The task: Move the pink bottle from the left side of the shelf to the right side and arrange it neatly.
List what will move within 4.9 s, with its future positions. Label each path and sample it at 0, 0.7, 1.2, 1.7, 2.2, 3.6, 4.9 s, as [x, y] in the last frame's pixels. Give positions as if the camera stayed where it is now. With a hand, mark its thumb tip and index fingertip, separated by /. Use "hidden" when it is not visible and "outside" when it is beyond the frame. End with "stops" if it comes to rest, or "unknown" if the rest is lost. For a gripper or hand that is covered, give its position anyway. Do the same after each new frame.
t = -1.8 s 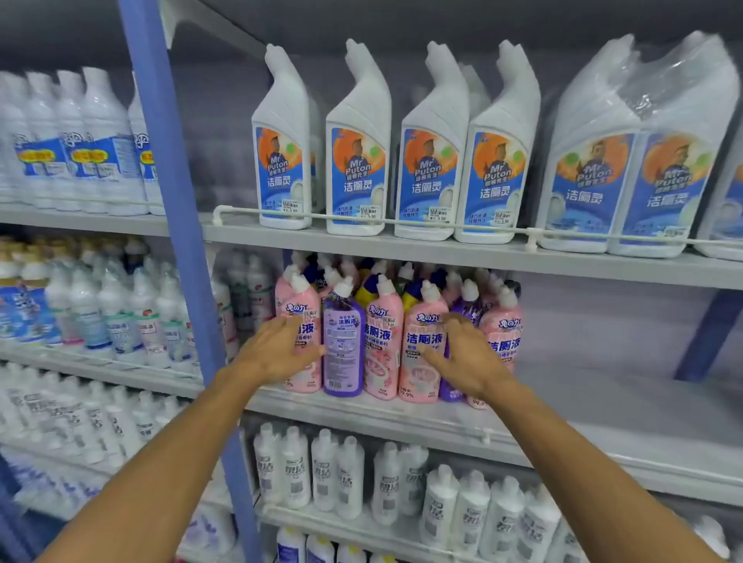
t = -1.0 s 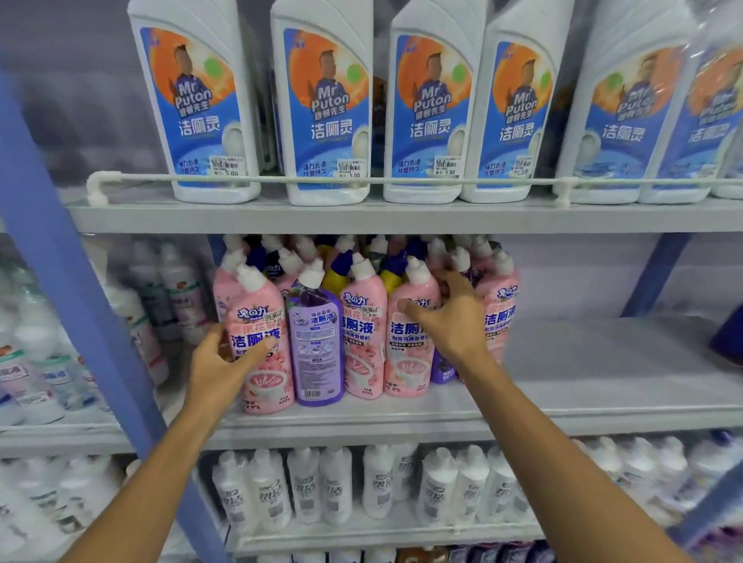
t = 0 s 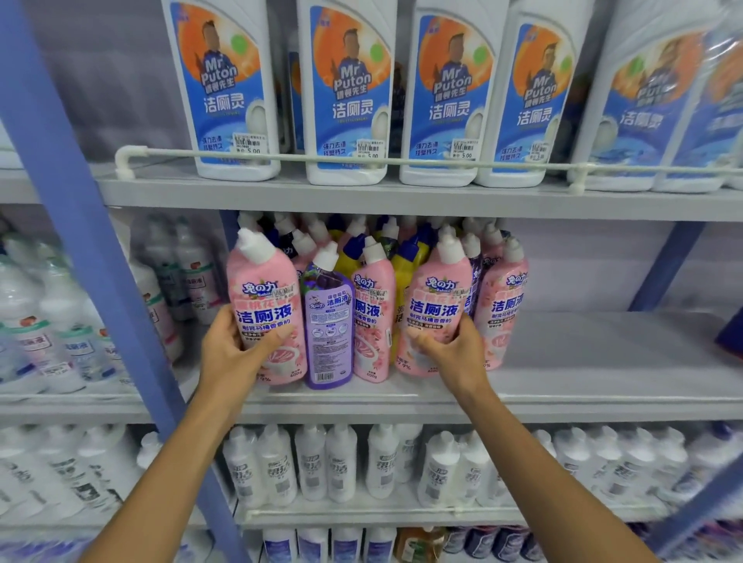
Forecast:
pink cleaner bottle: [266, 311] [500, 322] [658, 309] [650, 313] [631, 281] [623, 267] [623, 267]
pink cleaner bottle: [435, 308] [580, 308] [713, 307] [713, 316] [670, 283] [664, 268] [664, 268]
left hand: [288, 331]/[267, 304] [508, 347]/[486, 312] [659, 330]/[635, 308] [657, 356]/[624, 329] [638, 311]/[605, 295] [585, 292]/[591, 300] [524, 287]/[506, 278]
right hand: [409, 336]/[431, 317] [557, 338]/[567, 319] [692, 332]/[696, 316] [700, 351]/[700, 339] [649, 312]/[659, 303] [704, 290]/[666, 297] [527, 230]/[506, 244]

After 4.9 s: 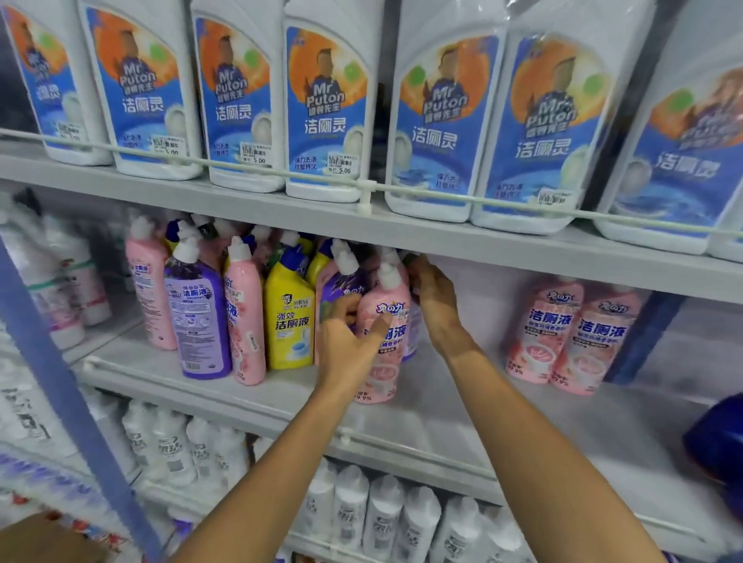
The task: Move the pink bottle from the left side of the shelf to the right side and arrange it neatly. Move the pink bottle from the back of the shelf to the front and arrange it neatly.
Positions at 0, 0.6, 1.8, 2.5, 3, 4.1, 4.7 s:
pink cleaner bottle: [382, 337] [355, 343] [540, 360] [546, 343] stops
pink cleaner bottle: [391, 267] [387, 309] [611, 380] [602, 354] [604, 351] [607, 343] [607, 343]
left hand: [388, 316]/[370, 302] [364, 367]/[349, 343] [543, 389]/[525, 372] [550, 366]/[539, 351] [549, 361]/[535, 349] [490, 345]/[494, 356] [277, 364]/[299, 367]
right hand: [421, 256]/[401, 269] [378, 319]/[384, 316] [603, 407]/[612, 389] [600, 376]/[612, 365] [597, 371]/[607, 360] [672, 384]/[626, 388] [475, 387]/[454, 384]

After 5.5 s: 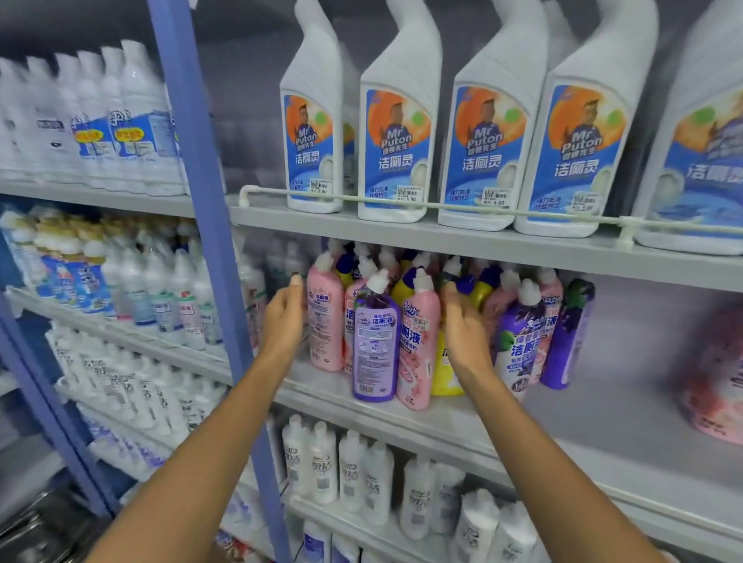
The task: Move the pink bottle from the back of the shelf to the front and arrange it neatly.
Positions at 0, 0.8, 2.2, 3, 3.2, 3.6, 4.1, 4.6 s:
pink cleaner bottle: [325, 313] [322, 315] outside outside outside outside outside outside
pink cleaner bottle: [418, 342] [423, 342] outside outside outside outside outside outside
left hand: [299, 278]/[312, 292] [334, 331]/[327, 320] outside/[732, 397] outside outside outside outside/[738, 400] outside
right hand: [453, 286]/[430, 295] [409, 339]/[425, 329] outside outside outside outside outside outside

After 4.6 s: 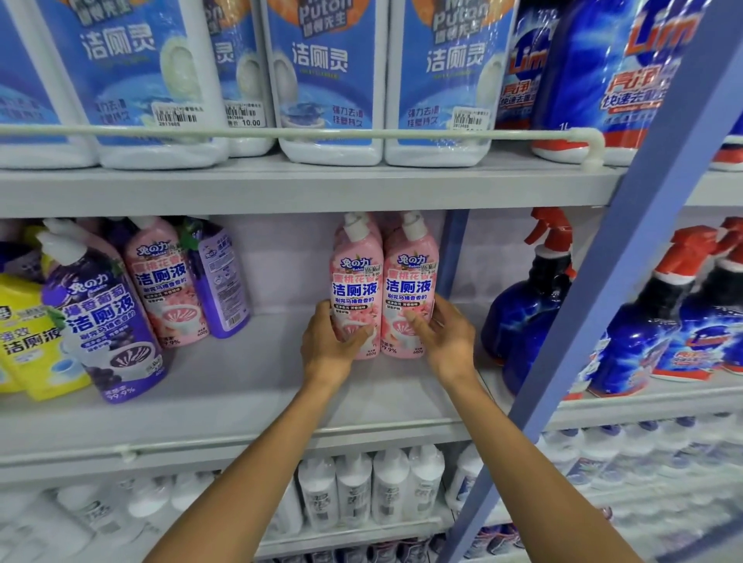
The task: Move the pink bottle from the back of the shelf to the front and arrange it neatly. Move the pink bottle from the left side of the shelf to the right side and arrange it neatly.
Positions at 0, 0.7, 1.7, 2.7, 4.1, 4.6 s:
pink cleaner bottle: [59, 297] [59, 297] [59, 297] [59, 297] [65, 305] [93, 311]
left hand: [375, 328]/[346, 310] [348, 305]/[344, 302] outside outside outside outside
right hand: [406, 312]/[415, 300] [420, 305]/[416, 298] outside [54, 271]/[60, 264] [37, 265]/[72, 238] [46, 304]/[113, 303]

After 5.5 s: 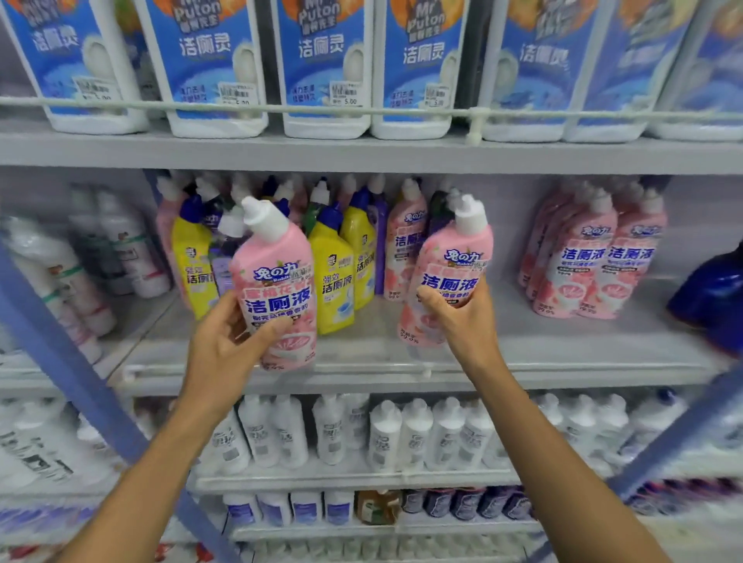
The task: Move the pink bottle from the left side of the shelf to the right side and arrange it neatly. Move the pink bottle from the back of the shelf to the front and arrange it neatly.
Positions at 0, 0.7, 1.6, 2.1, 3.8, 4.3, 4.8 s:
pink cleaner bottle: [276, 288] [588, 275] [586, 268] [586, 268] [582, 276] stops
pink cleaner bottle: [447, 274] [668, 282] [639, 267] [640, 266] [651, 258] stops
pink cleaner bottle: [405, 241] [405, 241] [405, 241] [405, 241] [405, 241] [405, 241] [393, 254]
left hand: [286, 322]/[275, 291] [597, 296]/[585, 278] [592, 286]/[577, 276] [597, 286]/[577, 279] [352, 299]/[361, 297] [200, 271]/[226, 269] [151, 210]/[169, 230]
right hand: [420, 290]/[445, 270] [648, 285]/[654, 278] [627, 284]/[642, 269] [629, 290]/[644, 272] [539, 284]/[501, 287] [419, 189]/[408, 192] [400, 209]/[411, 205]

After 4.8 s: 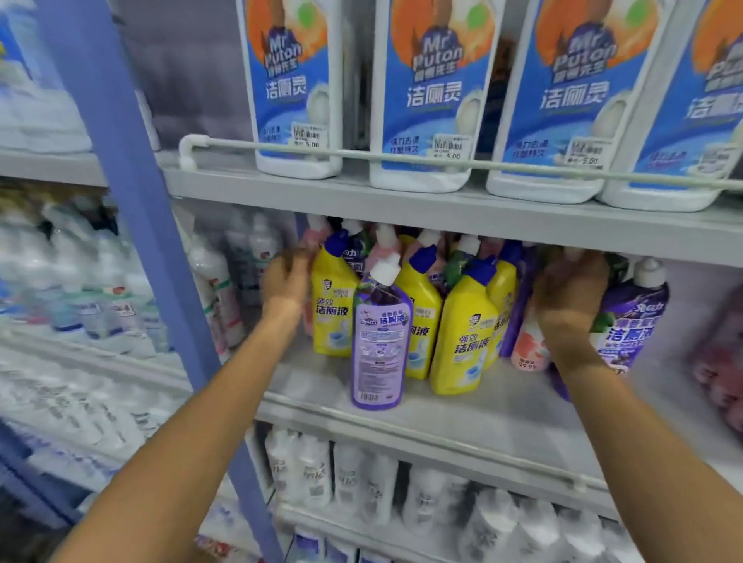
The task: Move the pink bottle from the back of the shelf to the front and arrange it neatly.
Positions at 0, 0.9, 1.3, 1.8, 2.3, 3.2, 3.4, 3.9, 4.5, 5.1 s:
pink cleaner bottle: [313, 250] [290, 294] [282, 298] [443, 348] outside outside outside outside outside outside
pink cleaner bottle: [540, 319] [517, 325] [523, 336] [650, 364] outside outside outside outside outside outside
left hand: [305, 242]/[314, 263] [289, 267]/[290, 272] [296, 309]/[287, 288] [452, 382]/[445, 337] outside outside outside outside outside outside
right hand: [562, 270]/[573, 266] [504, 298]/[535, 272] [500, 302]/[532, 311] [645, 331]/[671, 354] outside outside outside outside outside outside

